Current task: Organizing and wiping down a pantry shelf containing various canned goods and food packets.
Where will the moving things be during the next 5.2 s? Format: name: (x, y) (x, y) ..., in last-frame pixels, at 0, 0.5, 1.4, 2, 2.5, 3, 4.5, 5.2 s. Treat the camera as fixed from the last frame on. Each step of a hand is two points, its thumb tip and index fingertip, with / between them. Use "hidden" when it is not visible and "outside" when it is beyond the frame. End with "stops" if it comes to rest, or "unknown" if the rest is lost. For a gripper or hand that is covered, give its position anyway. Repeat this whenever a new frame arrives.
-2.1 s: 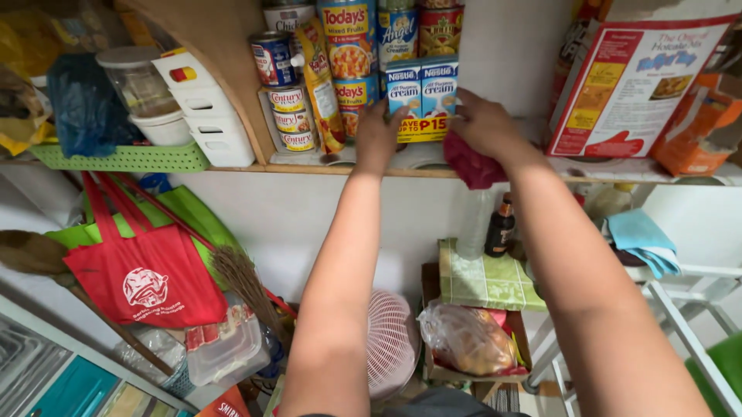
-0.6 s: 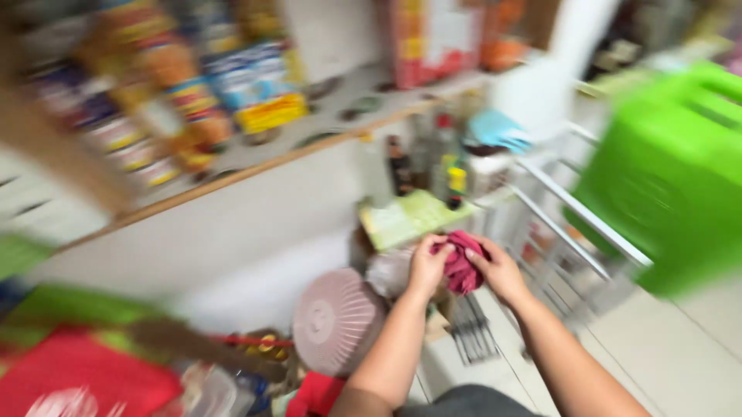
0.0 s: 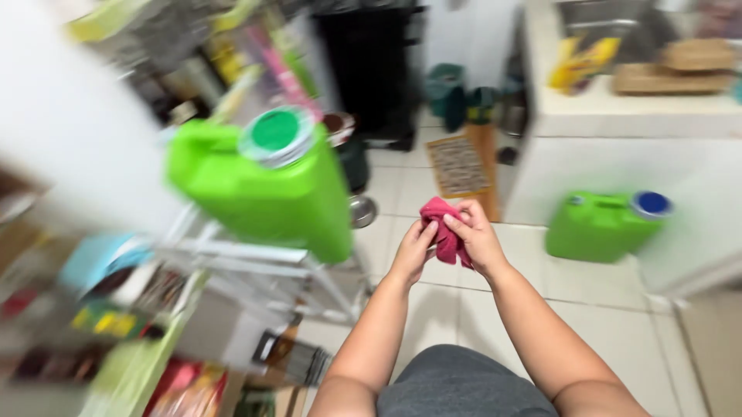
pink cleaning cloth: (446, 231) (552, 153) (583, 94) (575, 47) (514, 58) (412, 138) outside outside
yellow sauce pouch: (566, 65) (566, 65) (563, 52) (557, 45) (491, 52) (440, 176) outside outside
left hand: (432, 224)/(439, 220) (534, 151)/(530, 145) (568, 84)/(557, 72) (548, 49)/(548, 56) (482, 67)/(484, 66) (413, 183)/(408, 184) outside outside
right hand: (449, 215)/(455, 213) (555, 146)/(560, 131) (601, 67)/(596, 71) (579, 46)/(576, 38) (501, 73)/(495, 55) (419, 131)/(398, 137) outside outside

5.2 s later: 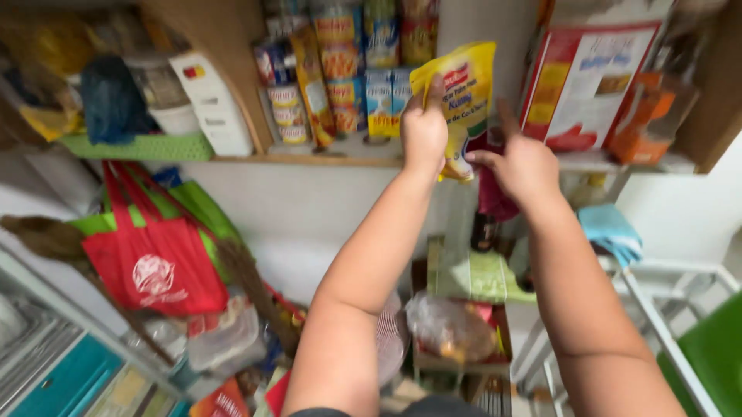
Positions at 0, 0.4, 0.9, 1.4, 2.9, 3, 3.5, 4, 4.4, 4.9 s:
pink cleaning cloth: (495, 191) (486, 173) (482, 168) (476, 159) (474, 165) (473, 165) (470, 161) (468, 169) (476, 257) (484, 265)
yellow sauce pouch: (457, 104) (458, 72) (432, 81) (438, 76) (444, 77) (444, 76) (438, 75) (435, 88) (435, 88) hidden
yellow sauce pouch: hidden (481, 65) (464, 87) (475, 78) (475, 80) (474, 78) (476, 75) (472, 88) (472, 88) hidden
left hand: (436, 82)/(449, 79) (468, 61)/(460, 56) (431, 126)/(444, 115) (438, 119)/(446, 116) (434, 109)/(435, 110) (435, 111)/(437, 112) (437, 120)/(441, 116) (438, 179)/(446, 166) (436, 263)/(440, 258) (447, 269)/(450, 264)
right hand: (465, 161)/(502, 100) (452, 136)/(475, 111) (456, 125)/(473, 100) (472, 117)/(490, 99) (463, 125)/(461, 117) (463, 125)/(458, 117) (459, 124)/(452, 112) (464, 146)/(467, 133) (474, 239)/(478, 232) (460, 269)/(466, 258)

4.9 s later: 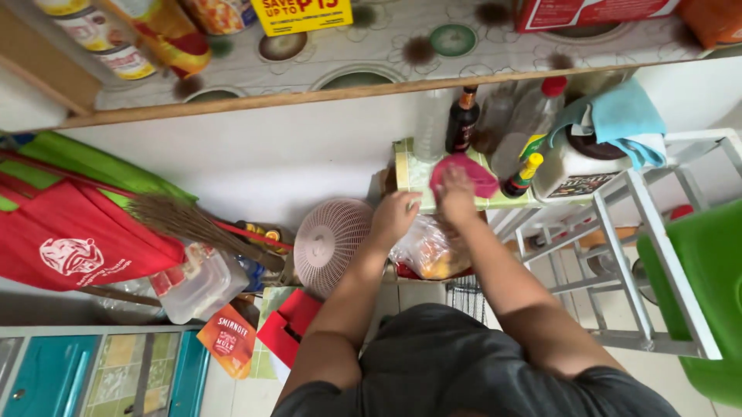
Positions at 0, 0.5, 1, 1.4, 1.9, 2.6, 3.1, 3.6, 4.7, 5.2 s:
pink cleaning cloth: (465, 176) (461, 173) (433, 172) (412, 166) (465, 203) (514, 243) (504, 218) (420, 192) (392, 260) (254, 210)
clear plastic bottle with yellow cap: (430, 125) (425, 124) (388, 139) (375, 139) (419, 134) (406, 130) stops
small dark seasoning bottle with yellow top: (522, 176) (522, 176) (522, 176) (522, 176) (522, 176) (522, 176) (450, 178) (388, 188) (383, 199) (123, 98)
left hand: (421, 203)/(424, 194) (443, 130)/(408, 106) (408, 147)/(378, 128) (394, 136)/(365, 126) (435, 134)/(405, 119) (520, 196)/(504, 167) (466, 184)/(444, 173) (404, 192)/(385, 177) (395, 234)/(350, 194) (173, 157)/(98, 116)
right hand: (436, 185)/(442, 168) (437, 191)/(440, 171) (409, 193)/(414, 169) (387, 186)/(388, 168) (451, 232)/(448, 206) (522, 233)/(524, 221) (502, 215)/(507, 202) (407, 209)/(414, 188) (378, 250)/(394, 203) (210, 208)/(205, 119)

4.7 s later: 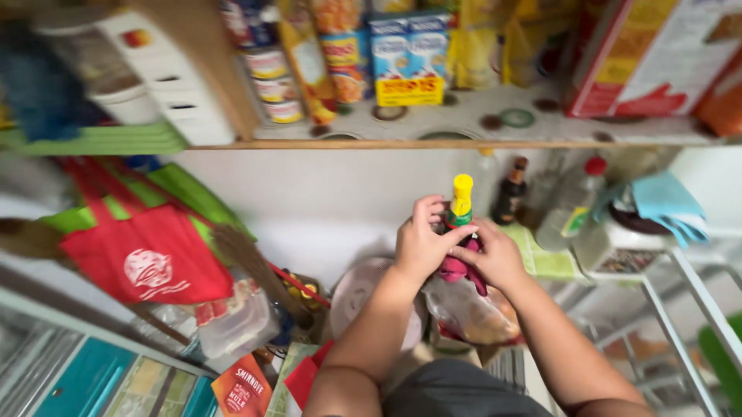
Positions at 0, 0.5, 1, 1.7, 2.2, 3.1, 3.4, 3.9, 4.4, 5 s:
pink cleaning cloth: (460, 264) (381, 188) (379, 177) (401, 189) (410, 229) (359, 278) (326, 340) (248, 395) (214, 328) (239, 283)
small dark seasoning bottle with yellow top: (460, 208) (330, 105) (333, 57) (332, 50) (323, 70) hidden hidden hidden hidden hidden
left hand: (472, 229)/(439, 197) (347, 141)/(315, 112) (342, 87)/(315, 64) (342, 80)/(320, 74) (372, 218)/(368, 214) (324, 325)/(315, 316) (292, 401)/(281, 386) (250, 406)/(246, 384) (199, 336)/(181, 321) (237, 278)/(237, 263)
right hand: (450, 252)/(465, 219) (355, 180)/(369, 124) (363, 160)/(371, 134) (386, 173)/(393, 149) (406, 217)/(406, 206) (369, 264)/(363, 257) (337, 321)/(330, 303) (245, 379)/(230, 367) (249, 312)/(232, 304) (272, 300)/(282, 283)

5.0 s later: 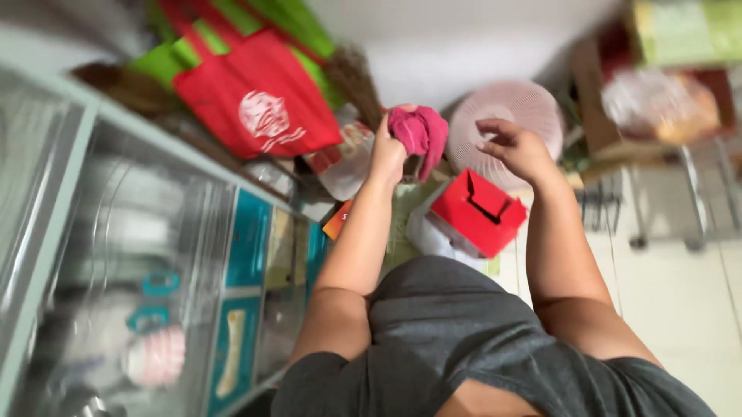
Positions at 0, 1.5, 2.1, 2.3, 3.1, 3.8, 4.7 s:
pink cleaning cloth: (420, 133) (512, 191) (509, 173) (534, 161) (561, 169) (565, 150) (347, 86)
red cardboard gift box: (477, 213) (477, 213) (477, 213) (490, 204) (490, 203) (496, 198) (447, 183)
left hand: (416, 126)/(412, 107) (496, 186)/(507, 162) (470, 172)/(467, 151) (466, 186)/(463, 177) (448, 209)/(451, 204) (471, 198)/(472, 181) (350, 73)/(336, 43)
right hand: (478, 147)/(480, 126) (532, 188)/(528, 175) (535, 166)/(532, 153) (563, 161)/(563, 147) (586, 171)/(591, 162) (590, 152)/(592, 143) (376, 106)/(364, 66)

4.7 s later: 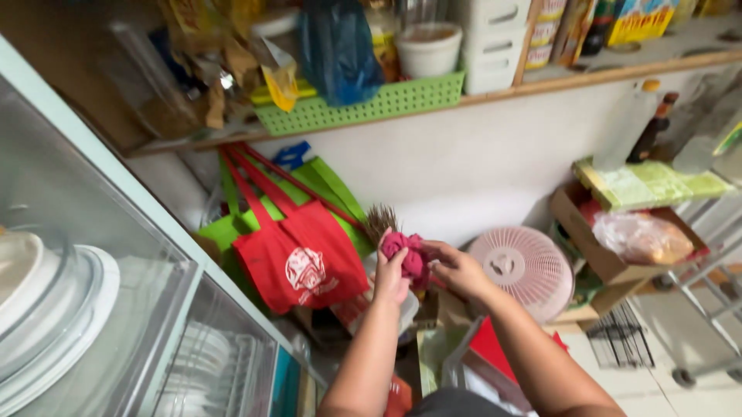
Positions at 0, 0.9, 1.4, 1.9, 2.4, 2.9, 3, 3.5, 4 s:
pink cleaning cloth: (406, 256) (431, 183) (428, 190) (429, 188) (447, 168) (457, 150) (456, 155) (455, 178) (496, 230)
stack of white plastic bins: (495, 44) (495, 44) (464, 13) (468, 26) (480, 40) (489, 60) (490, 66) (501, 101) (571, 160)
left hand: (405, 247)/(391, 228) (435, 182)/(418, 160) (433, 187)/(417, 165) (435, 182)/(419, 162) (433, 139)/(438, 136) (443, 110)/(461, 108) (443, 115)/(461, 113) (459, 146)/(467, 142) (507, 202)/(515, 193)
right hand: (434, 269)/(421, 242) (454, 106)/(459, 58) (462, 82)/(458, 48) (461, 96)/(464, 61) (474, 109)/(480, 75) (484, 129)/(494, 99) (484, 136)/(496, 107) (499, 167)/(513, 145) (532, 223)/(559, 208)

